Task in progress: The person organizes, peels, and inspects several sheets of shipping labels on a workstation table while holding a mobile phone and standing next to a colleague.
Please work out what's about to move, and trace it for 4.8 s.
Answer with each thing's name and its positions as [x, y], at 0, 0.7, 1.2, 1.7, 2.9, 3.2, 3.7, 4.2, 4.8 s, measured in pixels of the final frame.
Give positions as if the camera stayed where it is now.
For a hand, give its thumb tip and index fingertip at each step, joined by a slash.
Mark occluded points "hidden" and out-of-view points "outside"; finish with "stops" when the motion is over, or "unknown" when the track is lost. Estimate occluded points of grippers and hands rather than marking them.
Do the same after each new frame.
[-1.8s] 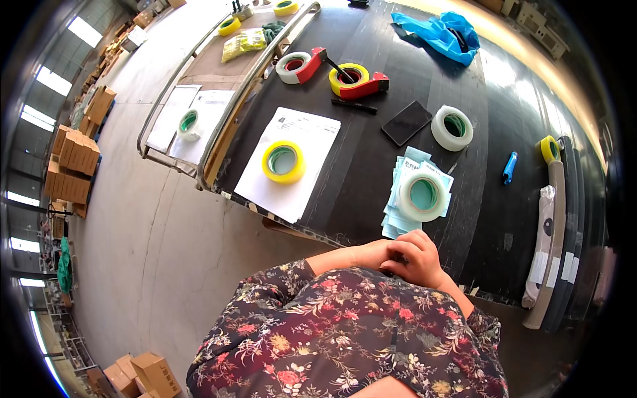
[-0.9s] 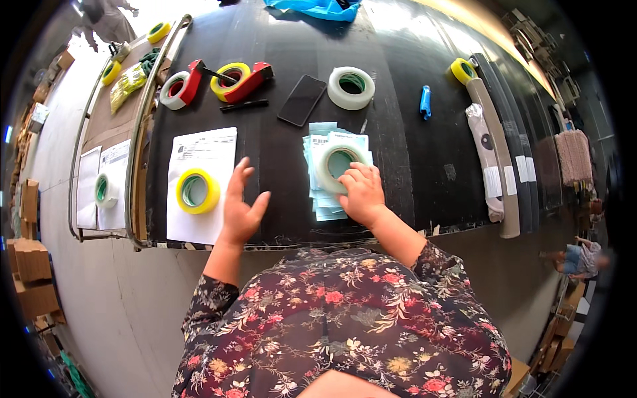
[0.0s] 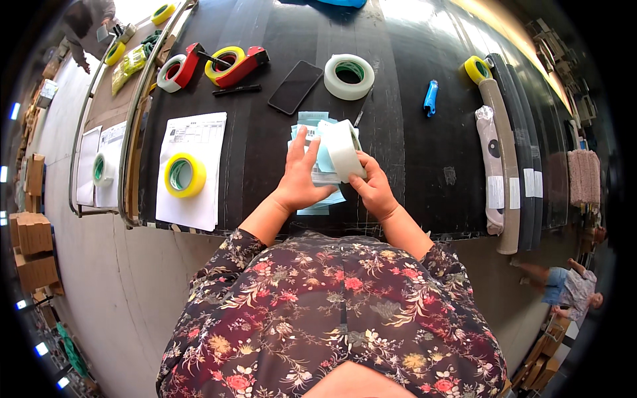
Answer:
clear tape roll with green core: [343, 150] [408, 150] [414, 158] stops
small white barcode label: hidden hidden hidden hidden [232, 156] [222, 176] stops
left hand: [328, 181]/[316, 137] [321, 175]/[338, 158] [319, 180]/[330, 160] [321, 180]/[331, 162] [200, 192]/[190, 183] [203, 195]/[194, 187] [217, 185]/[207, 169] [312, 172]/[318, 153] [317, 139]/[312, 121]
right hand: [349, 178]/[350, 159] [394, 173]/[405, 160] [370, 178]/[364, 165] [363, 172]/[357, 169] [242, 149]/[240, 141] [225, 164]/[226, 151] [359, 126]/[361, 114] [339, 178]/[345, 145] [360, 148]/[356, 145]

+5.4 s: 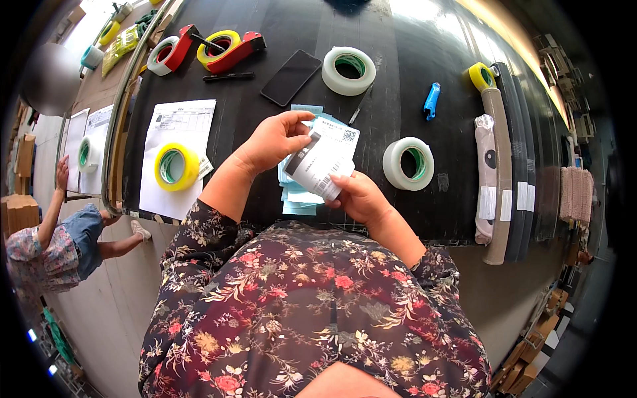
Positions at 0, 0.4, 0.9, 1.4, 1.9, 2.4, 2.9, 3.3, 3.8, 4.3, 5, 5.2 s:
clear tape roll with green core: [408, 163] [408, 163] [408, 163] [410, 163] [409, 169] [399, 176] stops
single label with black header: [317, 171] [311, 195] [360, 185] [364, 194] [373, 193] [362, 201] stops
single QR code shipping label: hidden [337, 144] [337, 144] [337, 144] [337, 144] [337, 144] [336, 146] [344, 149] [314, 138] [245, 145] [224, 150] [223, 150]
folded strip of QR code labels: [336, 139] [336, 139] [336, 139] [336, 139] [336, 139] [336, 139] [336, 147] [342, 152] [342, 141] [301, 145] [285, 147] [285, 148]
left hand: [310, 140]/[313, 120] [308, 160]/[317, 138] [315, 173]/[326, 130] [339, 212]/[355, 193] [346, 209]/[362, 192] [309, 160]/[307, 133] [309, 170]/[310, 139] [317, 172]/[316, 135] [310, 154]/[303, 122] [237, 154]/[231, 132] [218, 159]/[209, 136] [218, 159]/[209, 137]
right hand: [334, 174]/[317, 171] [331, 194]/[327, 166] [370, 188]/[369, 178] [389, 191]/[401, 181] [395, 197]/[403, 186] [361, 153]/[362, 138] [338, 167]/[350, 141] [358, 158]/[353, 149] [318, 193]/[318, 156] [319, 160]/[320, 134] stops

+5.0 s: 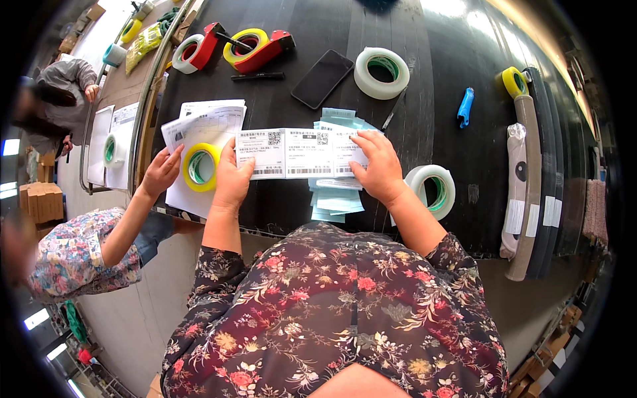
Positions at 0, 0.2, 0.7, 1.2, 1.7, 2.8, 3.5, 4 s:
single QR code shipping label: [261, 153] [260, 154] [261, 155] [279, 165] [274, 178] [267, 177] [256, 175] [255, 166]
folded strip of QR code labels: [323, 153] [323, 154] [330, 157] [332, 163] [333, 167] [322, 169] [315, 169] [313, 167]
left hand: [253, 158]/[243, 135] [253, 158]/[244, 136] [255, 160]/[242, 136] [271, 155]/[264, 125] [286, 152]/[284, 153] [276, 156]/[275, 155] [268, 155]/[265, 156] [246, 164]/[246, 158]
right hand: [354, 163]/[354, 138] [354, 164]/[354, 140] [308, 129]/[302, 117] [295, 146]/[293, 143] [293, 150]/[292, 147] [285, 143]/[286, 142] [285, 145]/[290, 145] [289, 141]/[294, 141]

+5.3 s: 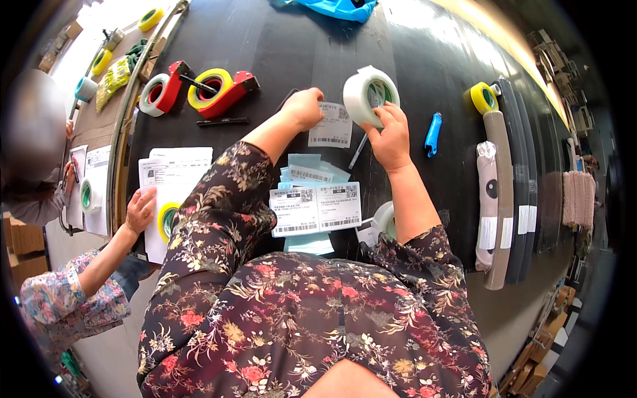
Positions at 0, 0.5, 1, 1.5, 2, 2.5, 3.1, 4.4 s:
clear tape roll with green core: [371, 97] [356, 102] stops
folded strip of QR code labels: [317, 208] [317, 208] [320, 203] [304, 209] [291, 217] [302, 216] [296, 213] [292, 217]
left hand: [320, 115]/[318, 98] [307, 130]/[305, 114] [289, 219]/[269, 184] [269, 201]/[253, 176] [272, 204]/[279, 200] [265, 207]/[272, 201] [256, 202]/[263, 199] [262, 198]/[260, 178]
right hand: [365, 124]/[373, 111] [356, 128]/[358, 110] [345, 203]/[353, 175] [351, 192]/[347, 177] [309, 222]/[305, 193] [338, 207]/[340, 182] [342, 209]/[342, 184] [301, 215]/[297, 197]

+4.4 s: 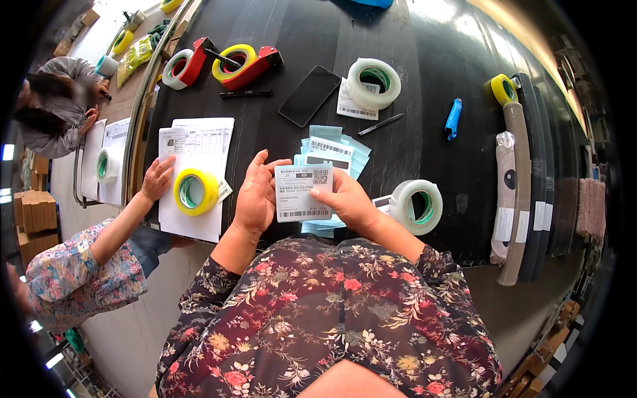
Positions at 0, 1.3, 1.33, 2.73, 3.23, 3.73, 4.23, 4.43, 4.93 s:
folded strip of QR code labels: [304, 193] [334, 143] [335, 141] [323, 114] stops
folded strip of black-header labels: [327, 161] [327, 161] [327, 161] [335, 182] [334, 184] [337, 186] [346, 185] [352, 185] [357, 184]
left hand: [274, 169]/[274, 152] [315, 121]/[293, 95] [317, 121]/[295, 95] [311, 188]/[308, 147] [318, 211]/[314, 154] [324, 212]/[313, 157] [331, 217]/[315, 154] [330, 217]/[313, 154] [322, 214]/[305, 156]
right hand: [313, 190]/[309, 173] [357, 144]/[355, 135] [358, 142]/[357, 133] [362, 174]/[364, 161] [354, 188]/[361, 166] [362, 182]/[364, 167] [360, 183]/[357, 177] [371, 182]/[365, 177] [390, 178]/[386, 175]

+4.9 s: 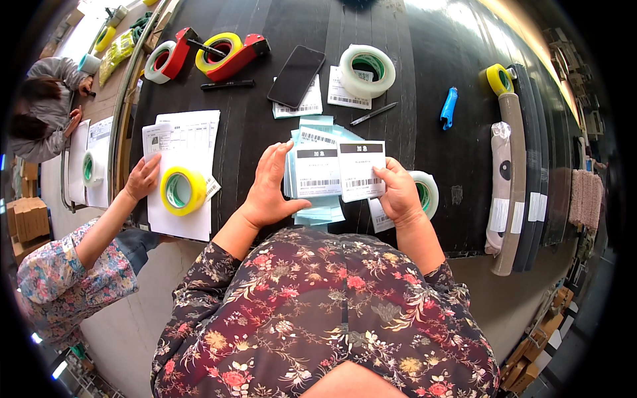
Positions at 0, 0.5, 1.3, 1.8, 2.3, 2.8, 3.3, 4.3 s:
left hand: [305, 203]/[284, 143] [306, 202]/[291, 142] [303, 202]/[301, 139] [303, 193]/[295, 133] [299, 111]/[272, 74] [288, 104]/[262, 69] [271, 94]/[251, 65] [268, 98]/[254, 64]

